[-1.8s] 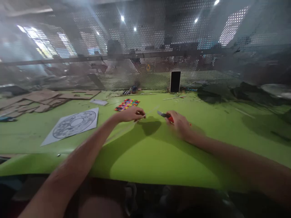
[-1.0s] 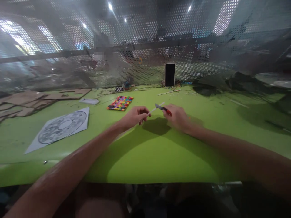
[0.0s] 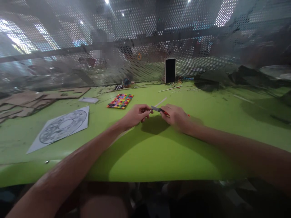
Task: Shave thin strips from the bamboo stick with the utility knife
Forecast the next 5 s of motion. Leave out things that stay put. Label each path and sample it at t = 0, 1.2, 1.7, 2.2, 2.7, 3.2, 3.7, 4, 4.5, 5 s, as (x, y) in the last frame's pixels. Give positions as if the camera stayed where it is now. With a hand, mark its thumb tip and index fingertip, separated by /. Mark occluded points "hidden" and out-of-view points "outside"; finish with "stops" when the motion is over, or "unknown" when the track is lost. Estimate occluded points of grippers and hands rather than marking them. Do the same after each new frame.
red utility knife: (165, 113) (171, 105) (168, 109) (164, 113) (165, 112) (175, 101) (166, 112) (171, 106) (167, 110) (166, 111)
thin bamboo stick: (151, 111) (145, 116) (139, 123) (141, 121) (140, 120) (139, 121) (142, 123) stops
right hand: (161, 113)/(159, 113) (167, 104)/(164, 104) (164, 109)/(163, 111) (160, 114)/(158, 114) (161, 111)/(160, 111) (171, 101)/(171, 107) (161, 112)/(158, 112) (164, 107)/(164, 111) (163, 108)/(162, 111) (161, 111)/(159, 112)

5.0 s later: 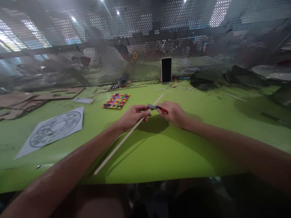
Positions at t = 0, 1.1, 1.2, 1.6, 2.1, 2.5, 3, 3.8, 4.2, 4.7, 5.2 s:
red utility knife: (163, 110) (164, 110) (164, 110) (164, 109) (165, 108) (166, 108) (166, 108) (166, 107) (167, 106) (176, 96) (172, 100)
left hand: (152, 112)/(153, 110) (148, 113)/(153, 109) stops
right hand: (158, 110)/(156, 112) (158, 111)/(157, 111) (159, 110)/(157, 111) (159, 109)/(158, 111) (160, 108)/(159, 110) (160, 108)/(159, 110) (161, 108)/(160, 110) (161, 108)/(161, 109) (162, 107)/(162, 108) (170, 97)/(172, 103) (167, 100)/(167, 104)

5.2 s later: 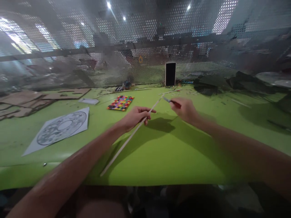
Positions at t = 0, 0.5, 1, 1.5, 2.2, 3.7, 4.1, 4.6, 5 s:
red utility knife: (176, 104) (166, 114) (167, 114) (182, 98) (192, 107) hidden (183, 101) (170, 108) (170, 108)
thin bamboo stick: (140, 125) (142, 127) (141, 125) (143, 125) (130, 125) (146, 118) (150, 124) (152, 128) (149, 127)
left hand: (151, 115)/(156, 113) (154, 116)/(156, 118) (154, 116)/(157, 117) (154, 117)/(157, 116) (143, 112)/(145, 109) (160, 104)/(163, 107) (159, 107)/(161, 111) stops
right hand: (171, 104)/(171, 107) (161, 115)/(160, 116) (161, 114)/(160, 115) (179, 98)/(179, 103) (168, 110)/(167, 111) unknown

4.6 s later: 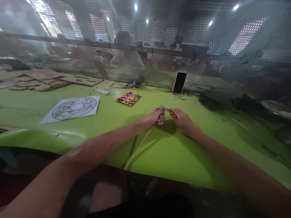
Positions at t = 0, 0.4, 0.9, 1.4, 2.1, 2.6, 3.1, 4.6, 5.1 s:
red utility knife: (172, 113) (172, 114) (171, 114) (171, 113) (183, 108) (171, 114) (171, 114) (180, 109) (181, 109)
right hand: (170, 113)/(168, 112) (169, 114)/(167, 112) (168, 114)/(166, 111) (168, 114)/(167, 112) (181, 108)/(179, 107) (168, 115)/(166, 114) (168, 115)/(167, 113) (177, 110)/(175, 109) (178, 109)/(176, 109)

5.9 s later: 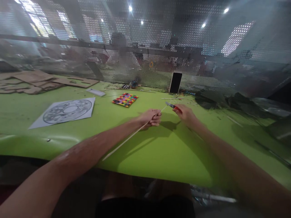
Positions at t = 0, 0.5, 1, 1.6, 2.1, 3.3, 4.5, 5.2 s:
red utility knife: (176, 108) (181, 108) (175, 110) (172, 111) (183, 106) (173, 112) (172, 112) (183, 106)
right hand: (173, 110)/(171, 107) (177, 107)/(176, 107) (171, 111)/(169, 110) (168, 113)/(167, 111) (179, 106)/(178, 106) (170, 112)/(169, 112) (169, 112)/(169, 112) (180, 105)/(179, 106)

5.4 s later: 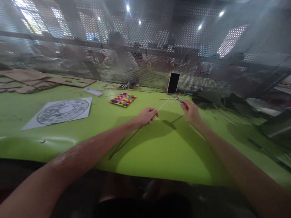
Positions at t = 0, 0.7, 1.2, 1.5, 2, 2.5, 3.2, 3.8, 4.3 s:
red utility knife: (185, 104) (168, 112) (176, 108) (179, 106) (172, 110) (169, 113) (171, 112) (172, 111) (175, 111)
right hand: (180, 103)/(179, 105) (165, 112)/(164, 111) (174, 108)/(172, 109) (176, 106)/(175, 106) (169, 110)/(168, 111) (165, 114)/(164, 112) (167, 113)/(166, 112) (169, 112)/(168, 110) (172, 110)/(171, 111)

